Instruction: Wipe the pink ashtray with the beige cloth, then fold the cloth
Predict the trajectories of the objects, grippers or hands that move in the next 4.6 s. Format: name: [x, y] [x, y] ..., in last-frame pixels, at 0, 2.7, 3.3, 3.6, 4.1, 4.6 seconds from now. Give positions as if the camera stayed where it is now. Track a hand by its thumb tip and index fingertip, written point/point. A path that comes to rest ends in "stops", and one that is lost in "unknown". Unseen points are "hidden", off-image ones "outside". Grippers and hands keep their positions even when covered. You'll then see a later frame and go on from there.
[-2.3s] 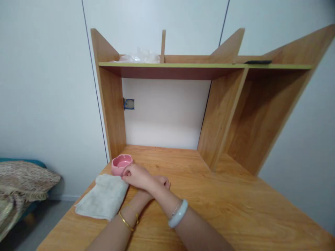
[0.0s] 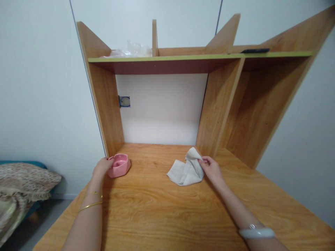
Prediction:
beige cloth: [187, 169] [167, 173] [177, 182] [177, 190] [184, 188] [184, 189]
right hand: [199, 160]/[199, 161] [164, 170]/[163, 173] [163, 175]/[165, 182] [161, 174]/[160, 179] [166, 173]/[168, 179] [174, 186]/[170, 181]

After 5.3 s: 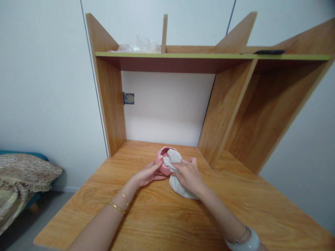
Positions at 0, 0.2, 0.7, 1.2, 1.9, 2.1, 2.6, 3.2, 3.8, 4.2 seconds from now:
pink ashtray: [165, 161] [165, 161] [163, 165] [165, 158] [174, 162] [176, 163] [173, 164] [174, 158] [169, 166] [171, 158]
beige cloth: [177, 176] [175, 177] [174, 180] [180, 184] [185, 185] [188, 184] [185, 180] [183, 182] [183, 184] [182, 179]
left hand: [163, 160]/[168, 164] [164, 160]/[166, 162] [162, 160]/[162, 164] [168, 163]/[161, 152] [178, 175]/[169, 154] [179, 178]/[170, 155] [176, 172]/[168, 152] [178, 171]/[169, 156] [171, 168]/[165, 151] [175, 172]/[162, 149]
right hand: [173, 173]/[170, 174] [170, 175]/[168, 174] [165, 185]/[164, 176] [172, 165]/[177, 171] [178, 163]/[186, 158] [185, 162]/[190, 157] [185, 162]/[188, 157] [176, 164]/[183, 156] [179, 164]/[183, 148] [182, 159]/[186, 148]

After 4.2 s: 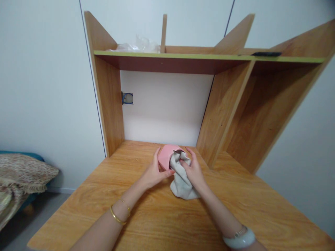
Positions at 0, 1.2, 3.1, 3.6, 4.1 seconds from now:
pink ashtray: [170, 158] [173, 162] [174, 160] [171, 165] [166, 161]
beige cloth: [181, 179] [183, 183] [182, 187] [184, 189] [180, 188]
left hand: [174, 172]/[161, 149] [175, 173]/[166, 151] [175, 175]/[169, 156] [172, 173]/[165, 159] [168, 167]/[159, 157]
right hand: [181, 160]/[185, 148] [184, 162]/[188, 147] [174, 165]/[176, 155] [181, 162]/[189, 147] [174, 166]/[174, 163]

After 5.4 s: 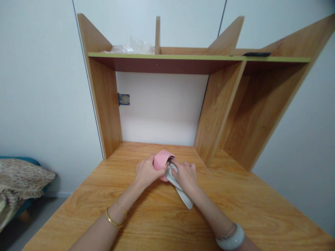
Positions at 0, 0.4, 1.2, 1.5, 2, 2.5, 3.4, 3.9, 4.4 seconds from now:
pink ashtray: [163, 163] [167, 162] [165, 160] [166, 164] [161, 169] [169, 157] [166, 165] [164, 168] [167, 158]
left hand: [166, 166]/[157, 157] [170, 169]/[160, 152] [171, 167]/[164, 156] [170, 171]/[162, 156] [164, 168]/[159, 160] [170, 170]/[162, 151] [169, 172]/[162, 154] [167, 169]/[159, 153] [171, 170]/[160, 147]
right hand: [171, 168]/[168, 162] [176, 163]/[171, 158] [172, 167]/[168, 163] [177, 166]/[173, 164] [173, 168]/[166, 163] [176, 164]/[171, 158] [176, 166]/[171, 161] [174, 167]/[168, 162] [176, 164]/[172, 157]

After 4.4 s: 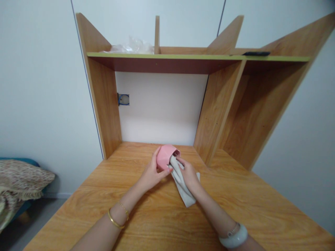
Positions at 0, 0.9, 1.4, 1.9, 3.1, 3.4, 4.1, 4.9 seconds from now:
pink ashtray: [167, 158] [168, 168] [165, 168] [168, 159] [166, 167] [163, 171] [167, 161] [168, 165]
beige cloth: [182, 183] [180, 184] [179, 186] hidden [180, 184] [179, 187] [180, 183] [181, 192]
left hand: [171, 170]/[160, 147] [169, 172]/[165, 154] [168, 167]/[158, 149] [174, 175]/[160, 148] [167, 169]/[164, 152] [165, 166]/[157, 149] [172, 170]/[163, 151] [171, 178]/[169, 154]

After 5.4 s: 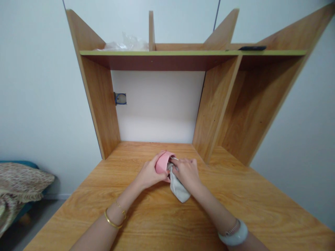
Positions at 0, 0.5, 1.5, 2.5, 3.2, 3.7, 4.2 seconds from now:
pink ashtray: [165, 165] [161, 167] [166, 161] [172, 164] [169, 167] [173, 163] [171, 161]
beige cloth: [178, 186] [176, 186] [177, 183] [181, 188] [185, 181] [185, 181] [183, 183]
left hand: [167, 175]/[166, 152] [161, 175]/[164, 153] [168, 171]/[166, 149] [172, 179]/[172, 155] [175, 180]/[167, 152] [179, 183]/[164, 151] [173, 177]/[164, 151]
right hand: [174, 166]/[170, 163] [172, 166]/[166, 161] [174, 166]/[171, 158] [173, 164]/[172, 162] [179, 158]/[176, 157] [180, 158]/[179, 162] [174, 163]/[175, 162]

